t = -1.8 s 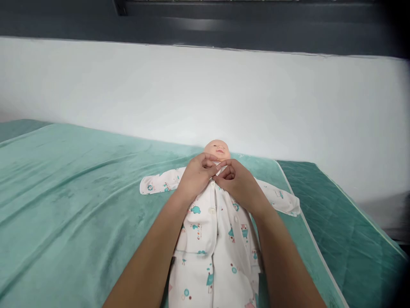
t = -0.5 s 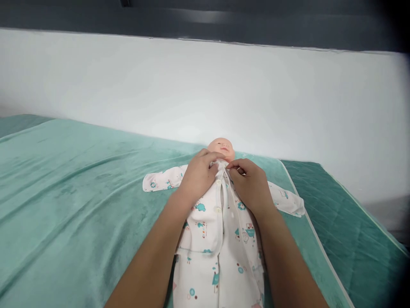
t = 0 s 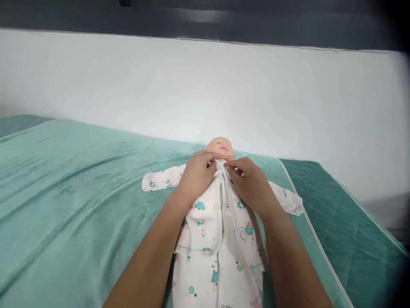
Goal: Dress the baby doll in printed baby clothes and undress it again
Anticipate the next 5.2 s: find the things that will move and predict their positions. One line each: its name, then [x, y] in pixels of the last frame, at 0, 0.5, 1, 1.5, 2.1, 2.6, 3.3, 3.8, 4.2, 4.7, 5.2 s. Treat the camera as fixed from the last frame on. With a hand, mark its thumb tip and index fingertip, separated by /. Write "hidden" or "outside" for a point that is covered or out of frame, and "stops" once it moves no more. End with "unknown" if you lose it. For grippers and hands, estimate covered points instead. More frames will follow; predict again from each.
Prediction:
white baby shirt with teal prints: [222, 210] [220, 212] [223, 215] [222, 216] [220, 216] [218, 217] [219, 215] [220, 213] [222, 208] [225, 219] [224, 221]
left hand: [215, 163]/[225, 159] [218, 185]/[218, 186] [226, 184]/[225, 188] [225, 189]/[222, 186] [229, 192]/[225, 185] [225, 193]/[220, 188] [217, 191]/[221, 188] [217, 186]/[218, 185] [222, 219]/[217, 218] [231, 221]/[225, 221] [228, 221]/[223, 220]
right hand: [234, 168]/[225, 166] [227, 192]/[233, 199] [233, 187]/[229, 188] [224, 196]/[225, 189] [221, 198]/[226, 187] [219, 201]/[221, 185] [219, 202]/[222, 183] [226, 195]/[224, 185] [225, 225]/[238, 232] [236, 216]/[240, 227] [230, 214]/[235, 230]

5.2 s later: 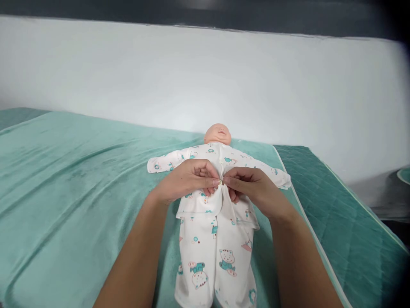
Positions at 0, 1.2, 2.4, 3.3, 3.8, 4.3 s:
left hand: [223, 182]/[219, 183] [225, 183]/[219, 179] [214, 189]/[215, 184] [218, 177]/[216, 175] [217, 184]/[217, 177] [218, 181]/[218, 177]
right hand: [224, 178]/[229, 191] [221, 185]/[220, 179] [220, 183]/[219, 180] [226, 173]/[225, 175] [225, 172]/[225, 174] [228, 170]/[227, 171]

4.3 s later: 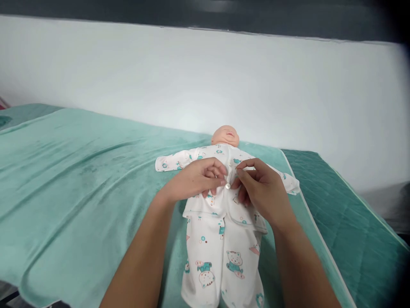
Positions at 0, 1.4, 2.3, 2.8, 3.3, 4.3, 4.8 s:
white baby pants with teal prints: [223, 258] [223, 258] [223, 258] [221, 246] [218, 248] [223, 237] [220, 241]
left hand: [228, 182]/[227, 177] [148, 169]/[153, 154] [165, 210]/[164, 191] [188, 291]/[190, 286] outside outside outside
right hand: [238, 171]/[237, 172] [289, 195]/[297, 182] [290, 244]/[289, 225] outside outside outside outside

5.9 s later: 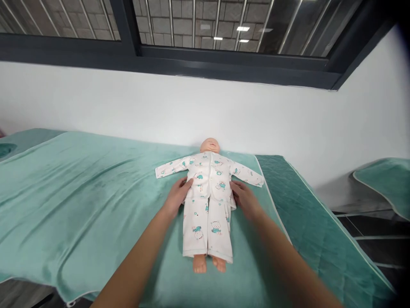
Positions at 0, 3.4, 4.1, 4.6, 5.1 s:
cream baby garment with pastel prints: hidden hidden [206, 253] [254, 236] [289, 224]

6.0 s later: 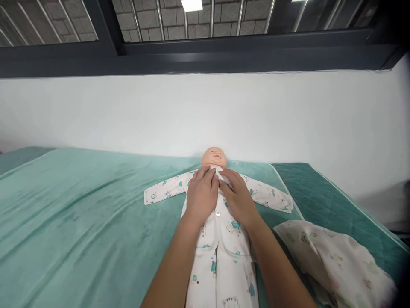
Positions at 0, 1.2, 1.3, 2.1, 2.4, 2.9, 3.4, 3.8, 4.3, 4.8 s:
left hand: [216, 175]/[219, 170] [215, 177]/[219, 169] [216, 177]/[220, 169] [218, 179]/[222, 173] [217, 180]/[222, 178] [212, 193]/[216, 184] [214, 195]/[218, 189] [214, 193]/[219, 192] [218, 195]/[218, 195] [218, 197]/[221, 198]
right hand: [222, 180]/[218, 173] [222, 181]/[221, 167] [222, 181]/[220, 166] [223, 183]/[220, 167] [223, 184]/[217, 168] [228, 190]/[224, 177] [229, 201]/[221, 196] [230, 200]/[221, 195] [226, 198]/[220, 196] [226, 196]/[222, 197]

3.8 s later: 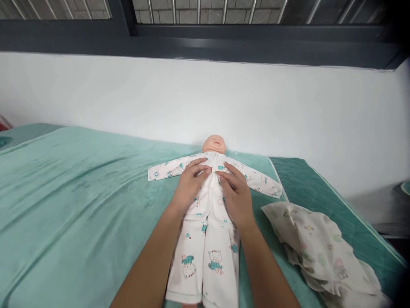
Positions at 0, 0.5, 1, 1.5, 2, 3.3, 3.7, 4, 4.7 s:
left hand: [210, 170]/[214, 171] [214, 174]/[214, 174] [213, 175]/[215, 176] [211, 175]/[213, 176] [211, 175]/[212, 177] [206, 185]/[209, 189] [211, 189]/[211, 193] stops
right hand: [223, 178]/[216, 173] [220, 176]/[215, 174] [220, 174]/[217, 176] [220, 174]/[217, 176] [218, 176]/[216, 178] [219, 184]/[217, 186] [215, 189]/[214, 190] stops

